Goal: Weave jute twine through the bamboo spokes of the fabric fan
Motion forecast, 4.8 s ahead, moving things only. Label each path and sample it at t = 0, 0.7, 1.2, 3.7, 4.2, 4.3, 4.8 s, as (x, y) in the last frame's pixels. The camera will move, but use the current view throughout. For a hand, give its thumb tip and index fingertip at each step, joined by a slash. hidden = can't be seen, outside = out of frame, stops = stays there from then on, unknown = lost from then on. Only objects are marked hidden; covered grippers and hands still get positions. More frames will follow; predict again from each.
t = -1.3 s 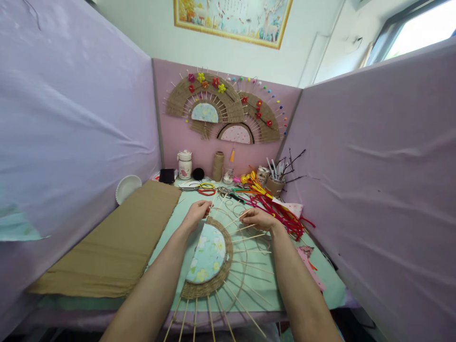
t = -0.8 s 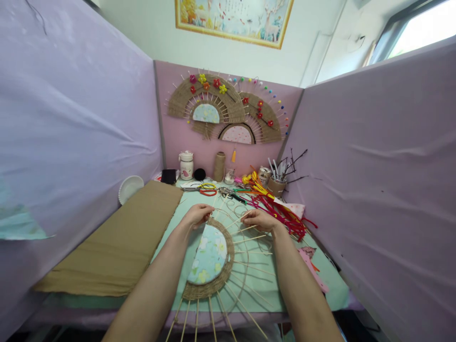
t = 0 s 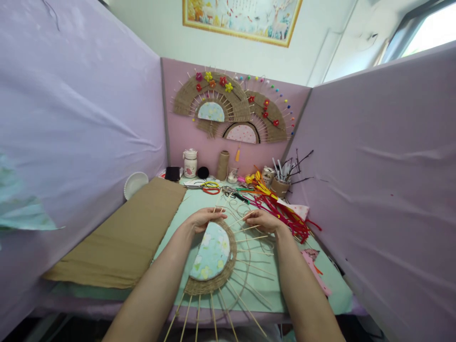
loose jute twine: (242, 215) (255, 223) (261, 228) (235, 213) (237, 211) (238, 212) (246, 212)
left hand: (225, 214)/(225, 211) (223, 215)/(227, 206) (222, 211)/(229, 201) (216, 207)/(222, 196) stops
right hand: (246, 222)/(243, 220) (262, 210)/(260, 208) (288, 227)/(286, 224) (225, 203)/(224, 207) (246, 196)/(245, 198) (255, 193)/(251, 194) (271, 190)/(264, 187)

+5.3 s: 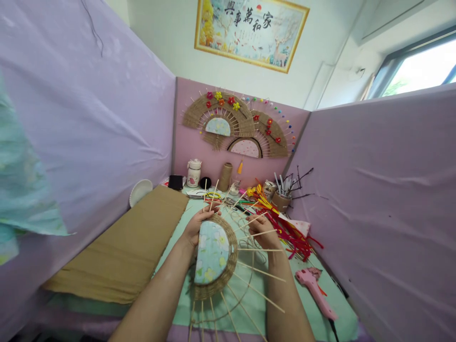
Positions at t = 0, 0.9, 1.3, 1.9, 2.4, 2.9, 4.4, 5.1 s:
floral fabric fan with bamboo spokes: (217, 256) (221, 259) (219, 260) (216, 259) (215, 260) (213, 253) (198, 247) (180, 240)
loose jute twine: (248, 233) (250, 241) (252, 242) (252, 239) (256, 232) (253, 238) (252, 231) (258, 230)
left hand: (216, 213)/(217, 203) (215, 225)/(227, 205) (210, 223)/(224, 203) (204, 221)/(221, 202) (206, 215)/(222, 201) (204, 212)/(216, 200) (195, 232)/(197, 223) (174, 228)/(173, 215)
right hand: (248, 219)/(247, 220) (246, 227)/(248, 231) (249, 225)/(251, 228) (260, 220)/(261, 225) (270, 206)/(267, 206) (257, 217)/(260, 224) (258, 223)/(255, 224) (267, 211)/(268, 207)

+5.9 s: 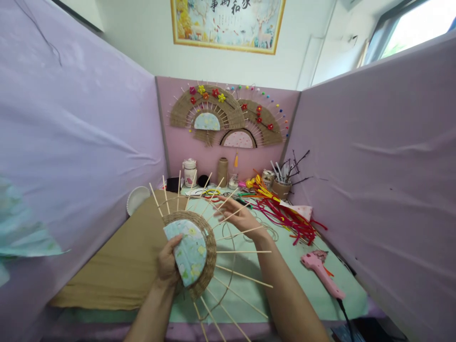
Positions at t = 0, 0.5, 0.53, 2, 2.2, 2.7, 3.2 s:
floral fabric fan with bamboo spokes: (192, 250) (194, 249) (195, 249) (195, 241) (199, 244) (212, 258) (213, 258)
loose jute twine: (246, 225) (252, 227) (253, 227) (248, 232) (246, 234) (249, 235) (250, 237)
left hand: (184, 238)/(188, 226) (187, 236)/(189, 228) (188, 236)/(189, 228) (181, 225)/(194, 223) (188, 227)/(197, 226) (202, 237)/(208, 236) (204, 236)/(209, 234)
right hand: (223, 213)/(217, 198) (253, 201)/(253, 207) (254, 200)/(254, 206) (242, 225)/(241, 228) (241, 230)/(239, 231) (240, 209)/(237, 214) (234, 215)/(239, 221)

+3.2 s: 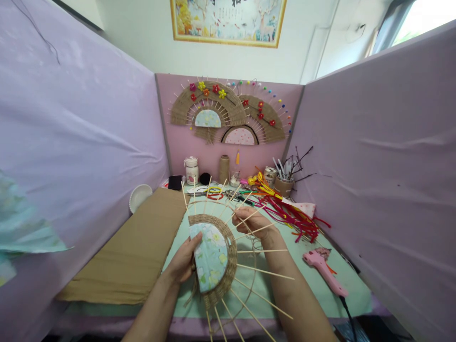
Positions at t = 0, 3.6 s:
pink hot glue gun: (323, 270) (278, 231)
right hand: (235, 213)/(240, 219) (269, 241)/(263, 237)

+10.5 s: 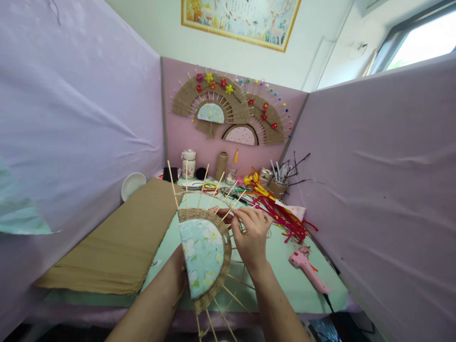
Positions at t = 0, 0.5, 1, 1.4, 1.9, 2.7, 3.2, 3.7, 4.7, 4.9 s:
loose jute twine: (239, 218) (241, 219) (241, 219) (241, 219) (241, 220) (258, 230) (255, 231) (257, 231) stops
right hand: (235, 216)/(231, 212) (238, 215)/(234, 211) (237, 216)/(232, 212) (237, 216)/(233, 211) (239, 215)/(234, 211) (277, 226)/(270, 220) (266, 220)/(251, 218) (253, 238)/(250, 238) (301, 268)/(309, 266) (303, 267)/(309, 266)

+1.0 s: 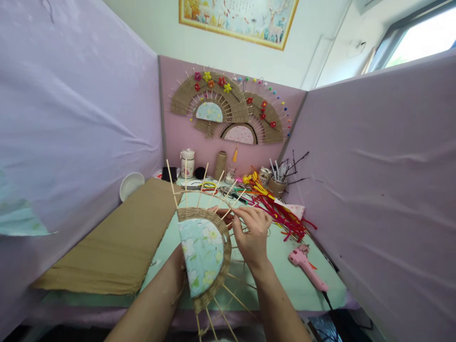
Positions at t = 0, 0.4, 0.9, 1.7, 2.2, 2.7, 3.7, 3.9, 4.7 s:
loose jute twine: (240, 219) (240, 218) (241, 219) (257, 229) (254, 230) (256, 230) stops
pink hot glue gun: (306, 267) (306, 267) (306, 267) (306, 267) (306, 267) (306, 267) (305, 263) (305, 263) (311, 257)
right hand: (236, 215)/(231, 211) (237, 215)/(232, 211) (238, 215)/(234, 210) (276, 225)/(270, 219) (265, 219)/(250, 217) (252, 237)/(249, 237) (300, 266)/(309, 264) (302, 265)/(308, 264) (310, 257)/(307, 256)

